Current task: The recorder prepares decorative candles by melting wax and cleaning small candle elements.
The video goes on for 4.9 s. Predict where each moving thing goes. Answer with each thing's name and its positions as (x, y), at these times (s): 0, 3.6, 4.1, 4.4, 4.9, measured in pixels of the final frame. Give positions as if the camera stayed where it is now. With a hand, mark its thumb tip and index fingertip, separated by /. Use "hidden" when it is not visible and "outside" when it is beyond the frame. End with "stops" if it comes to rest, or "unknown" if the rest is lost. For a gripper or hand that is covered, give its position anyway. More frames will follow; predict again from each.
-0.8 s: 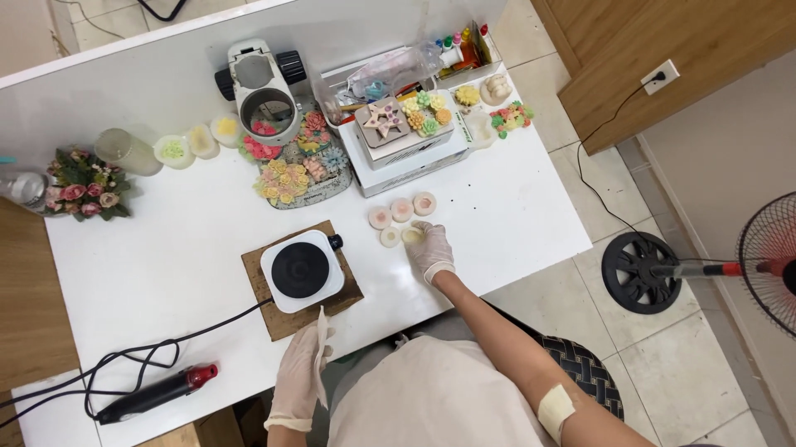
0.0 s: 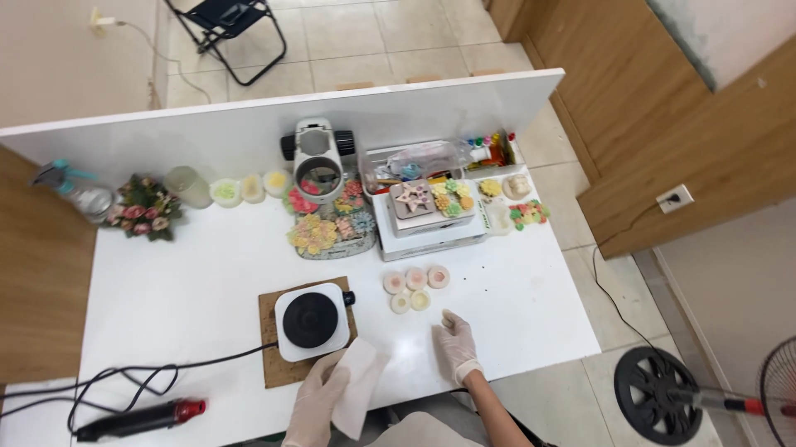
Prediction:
white paper tissue: (357, 385) hidden hidden hidden (318, 328)
pink figurine candle: hidden (504, 199) (444, 194) (422, 203) (419, 197)
right hand: (435, 328)/(447, 313) (501, 205)/(504, 186) (441, 201)/(435, 172) (420, 210)/(411, 184) (373, 243)/(361, 232)

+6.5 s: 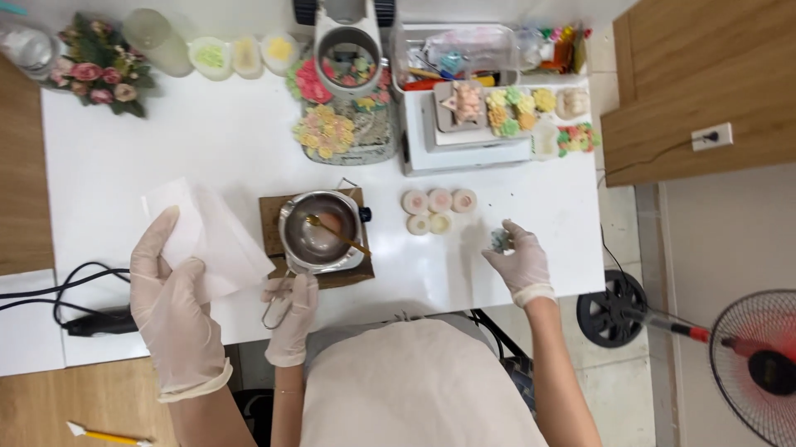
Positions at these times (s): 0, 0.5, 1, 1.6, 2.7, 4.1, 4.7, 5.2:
white paper tissue: (211, 240) (306, 261) (390, 276) (387, 287) (462, 289) (264, 230) (229, 234) (243, 232)
small blue succulent candle: (501, 240) (453, 199) (445, 199) (443, 202) (443, 202) hidden hidden hidden
green and red succulent candle: (576, 138) (576, 138) (576, 138) (576, 138) (572, 142) (398, 165) (359, 126) (364, 125)
left hand: (197, 263)/(174, 213) (294, 286)/(295, 240) (374, 289)/(386, 260) (354, 292)/(377, 281) (428, 292)/(450, 277) (232, 242)/(249, 227) (202, 245)/(216, 224) (217, 240)/(230, 221)
right hand: (484, 251)/(506, 221) (453, 216)/(462, 183) (437, 213)/(441, 201) (569, 199)/(589, 180) (570, 155)/(568, 128) (408, 188)/(402, 147) (357, 133)/(378, 121) (361, 136)/(385, 115)

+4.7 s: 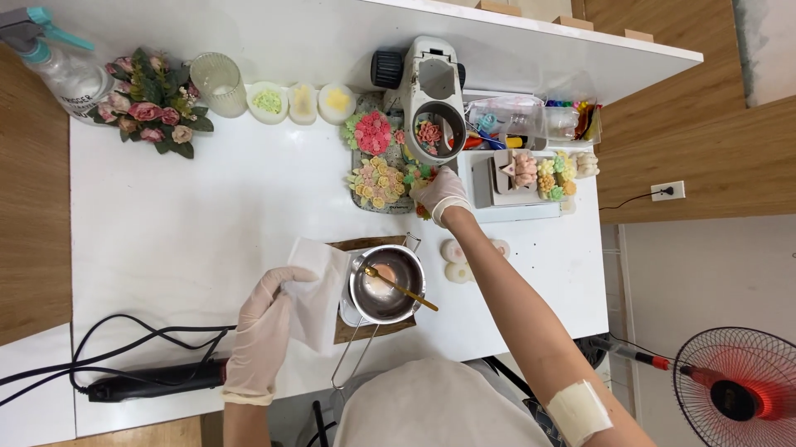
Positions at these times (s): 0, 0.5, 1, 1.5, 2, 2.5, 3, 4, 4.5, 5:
white paper tissue: (317, 292) (326, 289) (302, 273) (342, 222) (360, 228) (385, 230) (388, 229) (319, 229) (346, 230) (355, 228)
green and red succulent candle: (419, 186) (419, 185) (422, 187) (432, 207) (463, 225) (463, 224) (463, 226) (372, 190) (368, 195) (384, 185)
yellow flower cluster candle: (377, 181) (377, 181) (377, 181) (381, 184) (393, 190) (412, 195) (419, 195) (425, 186) stops
left hand: (288, 302)/(308, 281) (297, 295)/(315, 277) (277, 255)/(290, 253) (358, 178)/(342, 187) (376, 182)/(358, 191) (396, 193)/(379, 197) (401, 195)/(387, 202) (324, 193)/(324, 201) (349, 199)/(348, 207) (361, 196)/(353, 198)
right hand: (412, 191)/(429, 181) (411, 193)/(432, 175) (418, 202)/(429, 175) (431, 224)/(438, 191) (456, 242)/(469, 210) (459, 243)/(471, 209) (452, 241)/(470, 211) (375, 181)/(362, 169) (370, 190)/(357, 174) (435, 234)/(431, 199)

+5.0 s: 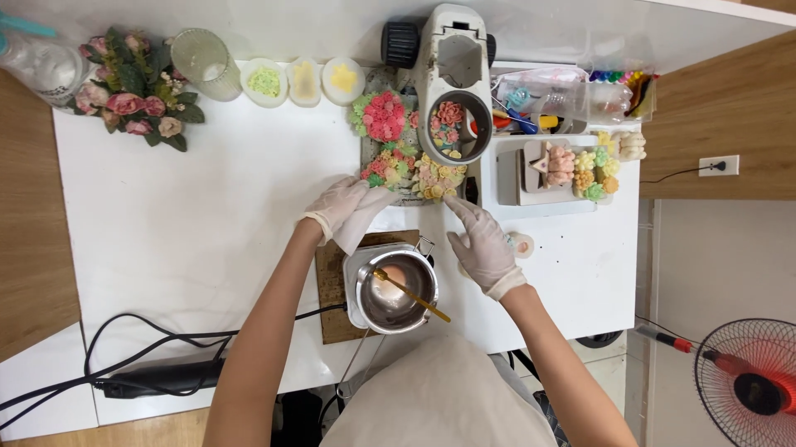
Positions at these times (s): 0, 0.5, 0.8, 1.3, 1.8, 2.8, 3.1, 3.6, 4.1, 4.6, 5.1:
white paper tissue: (361, 217) (361, 215) (372, 220) (350, 208) (370, 159) (318, 262) (305, 306) (322, 312) (361, 201) (370, 202) (353, 174)
left hand: (367, 184)/(359, 181) (370, 182)/(367, 188) (380, 189)/(378, 200) (361, 172)/(349, 178) (366, 122)/(352, 125) (321, 223)/(329, 219) (301, 270)/(319, 258) (315, 271)/(324, 254) (398, 192)/(354, 169) (400, 187)/(362, 170) (381, 148)/(341, 149)
right hand: (449, 236)/(447, 197) (447, 229)/(458, 203) (441, 197)/(449, 190) (438, 196)/(444, 190) (437, 195)/(431, 191) (432, 206)/(453, 183) (436, 215)/(450, 198) (528, 315)/(517, 300) (531, 313)/(516, 301) (538, 287)/(522, 280) (453, 242)/(446, 219)

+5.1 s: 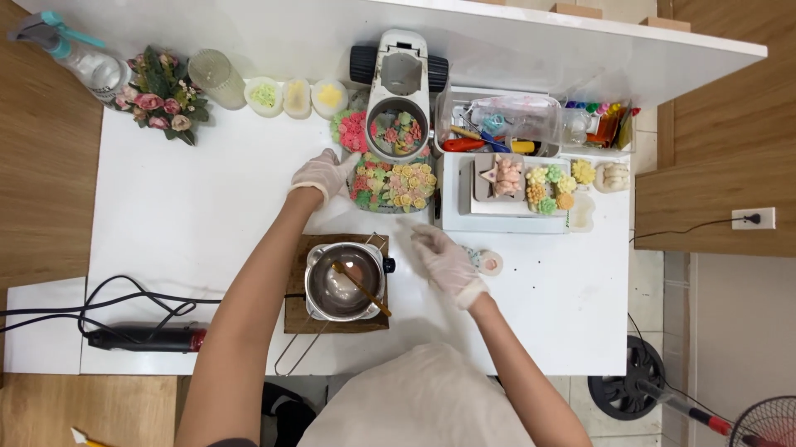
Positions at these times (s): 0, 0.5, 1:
left hand: (361, 158)/(332, 160) (359, 144)/(342, 147) (350, 141)/(341, 147)
right hand: (414, 244)/(414, 225) (352, 200)/(367, 143) (362, 209)/(368, 146)

